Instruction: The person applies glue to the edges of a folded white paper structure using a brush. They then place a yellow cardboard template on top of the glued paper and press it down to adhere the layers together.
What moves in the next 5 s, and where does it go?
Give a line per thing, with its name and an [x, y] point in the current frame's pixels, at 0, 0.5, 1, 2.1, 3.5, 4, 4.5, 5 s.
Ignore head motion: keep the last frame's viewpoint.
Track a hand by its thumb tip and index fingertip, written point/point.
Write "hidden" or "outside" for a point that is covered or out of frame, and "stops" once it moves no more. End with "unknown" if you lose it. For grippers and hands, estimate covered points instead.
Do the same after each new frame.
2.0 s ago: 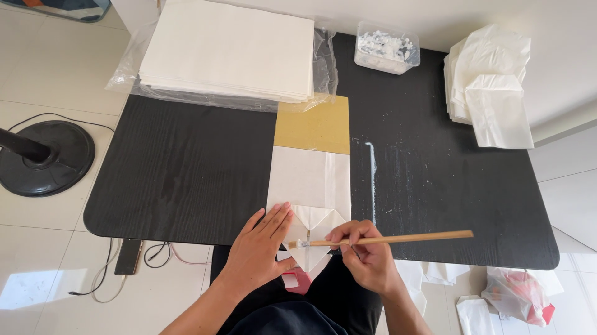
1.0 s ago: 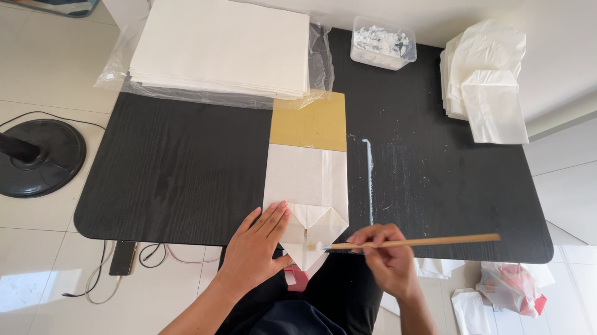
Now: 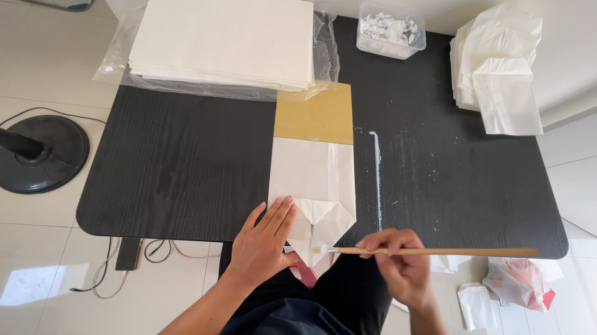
wooden-handled glue brush: [424, 251] [424, 257] [419, 250] [446, 259] [427, 244] [473, 159] [458, 51] [414, 42]
folded white paper bag: [312, 197] [312, 197] [312, 197] [312, 197] [312, 197] [314, 192] [313, 190] [313, 181]
left hand: [302, 251]/[294, 208] [312, 248]/[294, 207] [315, 248]/[294, 205] [312, 244]/[296, 205] [304, 245]/[295, 207] [327, 246]/[299, 202] [326, 229]/[305, 205] [310, 201]/[304, 210]
right hand: [380, 251]/[389, 254] [381, 256]/[390, 260] [375, 254]/[384, 256] [400, 262]/[410, 264] [389, 247]/[398, 249] [428, 161]/[432, 158] [434, 46]/[434, 46] [396, 42]/[397, 40]

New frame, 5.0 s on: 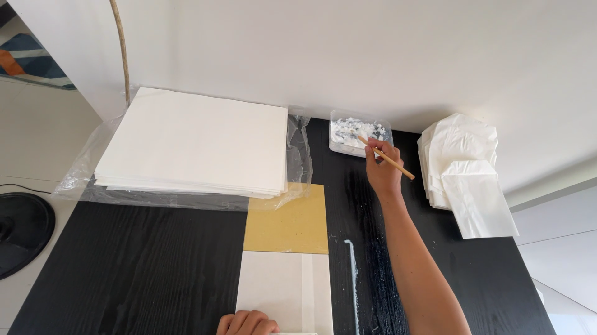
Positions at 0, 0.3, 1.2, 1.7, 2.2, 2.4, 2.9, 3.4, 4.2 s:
folded white paper bag: [285, 301] [286, 305] outside outside outside outside outside outside outside
yellow cardboard template: [286, 225] [286, 225] [290, 241] [279, 278] [280, 315] [279, 314] [279, 308] [276, 316] [291, 265]
left hand: [282, 327]/outside outside outside outside outside outside outside outside outside
right hand: [367, 149]/[368, 146] [365, 173]/[393, 158] [288, 217]/[310, 207] [306, 269]/[317, 265] outside outside [291, 282]/[319, 253] [304, 257]/[326, 277] [315, 210]/[329, 227]

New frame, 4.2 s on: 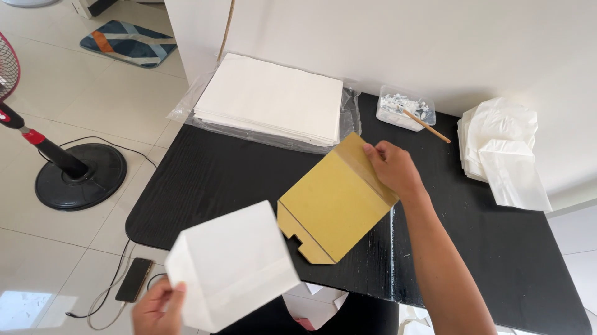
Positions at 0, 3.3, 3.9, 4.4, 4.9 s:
folded white paper bag: [233, 265] [508, 169] stops
yellow cardboard template: [337, 198] [312, 215] stops
left hand: [183, 287]/[185, 284] [286, 253]/[295, 247] [270, 137]/[269, 123] [257, 127]/[271, 122] [271, 137]/[270, 141]
right hand: [366, 146]/[374, 165] [550, 203]/[546, 212] [568, 293]/[529, 277] [558, 306]/[519, 288] [504, 274]/[497, 274]

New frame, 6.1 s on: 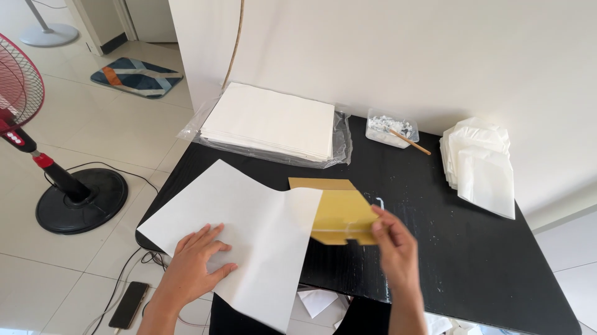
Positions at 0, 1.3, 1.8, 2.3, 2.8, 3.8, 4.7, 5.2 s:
yellow cardboard template: [340, 212] [321, 220] [321, 228] [312, 241] [313, 232] [302, 225] [317, 217] [316, 218]
flat white paper sheet: [243, 233] [284, 232] [281, 242] [272, 257] [276, 254] [291, 244] [307, 233] [306, 233]
left hand: [236, 266]/[231, 255] [295, 271]/[278, 227] [288, 262]/[276, 240] [271, 264]/[261, 240] [261, 257]/[245, 224] [279, 267]/[270, 231] [296, 249]/[294, 219] [301, 258]/[290, 219]
right hand: [376, 225]/[370, 219] [342, 259]/[341, 262] [350, 239]/[357, 233] [350, 241]/[341, 242] [369, 199]/[359, 214] [331, 249]/[343, 232] [322, 256]/[341, 235] [331, 259]/[350, 236]

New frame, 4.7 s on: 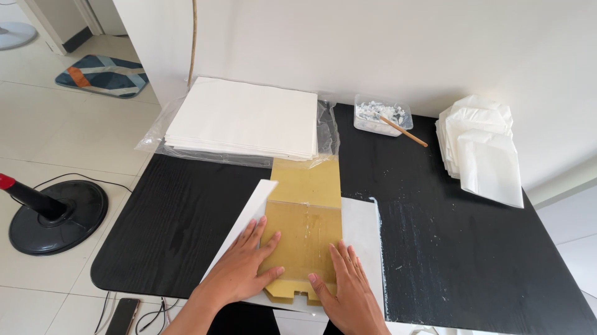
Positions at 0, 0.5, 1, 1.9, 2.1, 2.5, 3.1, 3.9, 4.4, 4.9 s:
yellow cardboard template: [304, 226] [303, 227] [304, 227] [303, 226] [303, 226] [303, 226] [302, 229] [302, 226] [301, 214] [301, 210]
left hand: [281, 269]/[278, 232] [287, 278]/[274, 232] [288, 277]/[275, 230] [287, 277]/[276, 231] [282, 268]/[272, 231] [259, 255]/[257, 221] [268, 296]/[254, 224] stops
right hand: [311, 275]/[332, 244] [322, 275]/[342, 244] [322, 275]/[344, 243] [322, 276]/[342, 242] [323, 273]/[342, 242] [308, 312]/[323, 256] [311, 308]/[315, 273] [317, 287]/[314, 273] [317, 272]/[313, 258] [318, 266]/[314, 252]

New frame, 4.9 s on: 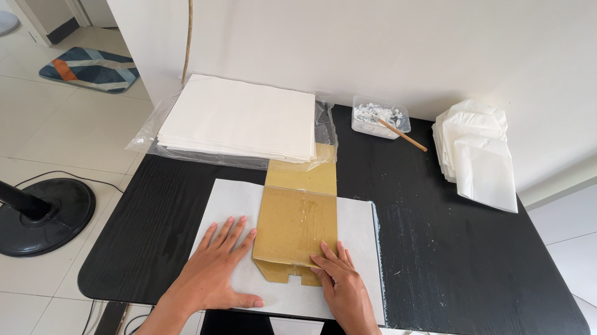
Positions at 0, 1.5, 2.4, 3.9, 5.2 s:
left hand: [265, 305]/[256, 229] [265, 305]/[259, 230] [267, 305]/[258, 229] [271, 292]/[260, 232] [213, 305]/[190, 239]
right hand: [315, 269]/[311, 255] [315, 281]/[338, 244] [332, 324]/[342, 282] [309, 279]/[329, 240] [301, 285]/[321, 249]

